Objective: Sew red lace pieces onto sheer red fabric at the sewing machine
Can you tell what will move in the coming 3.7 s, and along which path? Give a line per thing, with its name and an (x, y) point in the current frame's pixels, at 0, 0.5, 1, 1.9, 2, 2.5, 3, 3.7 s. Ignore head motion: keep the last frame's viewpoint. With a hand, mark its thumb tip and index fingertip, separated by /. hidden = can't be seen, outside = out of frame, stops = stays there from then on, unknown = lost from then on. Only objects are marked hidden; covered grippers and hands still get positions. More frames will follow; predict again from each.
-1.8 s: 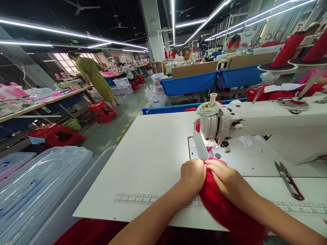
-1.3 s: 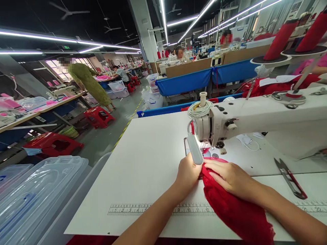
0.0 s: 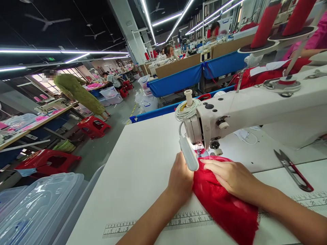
left hand: (192, 163)/(196, 164) (211, 186)/(204, 165) (211, 183)/(204, 162) (208, 180)/(202, 162) (208, 180)/(202, 163) (207, 180)/(202, 160) (208, 183)/(201, 171) (217, 198)/(205, 168)
right hand: (219, 172)/(201, 167) (220, 172)/(203, 165) (219, 169)/(204, 164) (219, 167)/(206, 166) (219, 167)/(205, 165) (218, 165)/(206, 164) (219, 170)/(210, 173) (223, 169)/(211, 171)

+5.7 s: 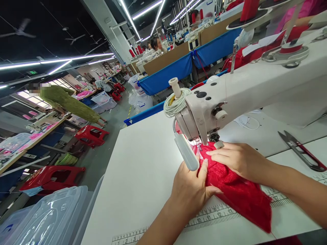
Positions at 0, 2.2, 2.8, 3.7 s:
red lace and sheer fabric piece: (231, 184) (223, 177) (219, 175) (222, 156)
left hand: (225, 194)/(206, 159) (206, 184)/(209, 194) (202, 175)/(204, 185) (210, 165)/(200, 165)
right hand: (219, 158)/(212, 161) (245, 174)/(232, 177) (234, 172)/(229, 176) (226, 152)/(225, 154)

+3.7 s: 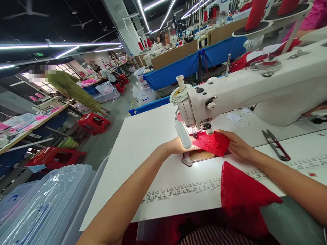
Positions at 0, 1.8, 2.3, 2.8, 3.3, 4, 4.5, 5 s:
red lace and sheer fabric piece: (211, 143) (213, 142) (211, 158) (210, 160) (210, 161) (210, 160) (209, 159) (208, 157)
left hand: (201, 150)/(192, 149) (188, 149)/(187, 150) (193, 149)/(198, 154) (197, 152)/(202, 151) (191, 154)/(199, 151) (190, 153)/(199, 149) (191, 150)/(198, 148) (192, 148)/(196, 148)
right hand: (214, 140)/(214, 142) (223, 140)/(215, 137) (218, 151)/(208, 155) (213, 147)/(213, 155) (214, 147)/(213, 156) unknown

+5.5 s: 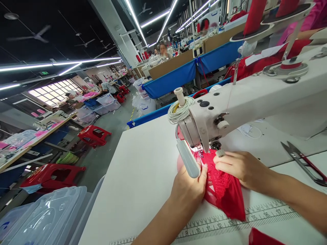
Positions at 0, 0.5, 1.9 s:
left hand: (196, 171)/(204, 165) (196, 173)/(207, 166) (202, 178)/(208, 168)
right hand: (228, 162)/(221, 173) (227, 160)/(227, 171) (223, 163)/(228, 174)

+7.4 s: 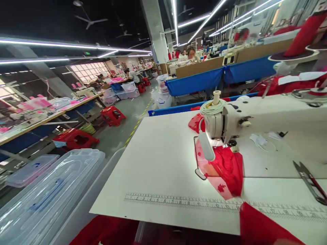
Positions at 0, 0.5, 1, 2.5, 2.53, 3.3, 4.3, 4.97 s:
red lace and sheer fabric piece: (223, 169) (223, 169) (223, 169) (223, 163) (223, 163) (223, 166) (221, 166) (223, 155)
red lace and sheer fabric piece: (264, 228) (264, 228) (261, 238) (248, 223) stops

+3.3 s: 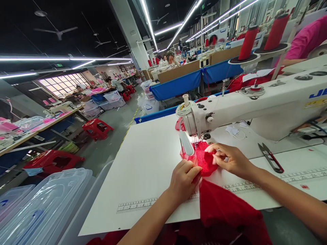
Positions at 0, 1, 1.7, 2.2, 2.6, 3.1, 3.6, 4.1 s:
red lace and sheer fabric piece: (203, 159) (204, 160) (204, 150) (205, 148) (205, 154) (208, 160) stops
left hand: (200, 171)/(202, 170) (193, 166)/(198, 166) (191, 151)/(187, 152) (195, 156)/(189, 155) unknown
right hand: (214, 157)/(208, 153) (211, 156)/(211, 161) (215, 153)/(205, 148) (213, 143)/(211, 144) (213, 153)/(210, 156) (214, 152)/(209, 159) unknown

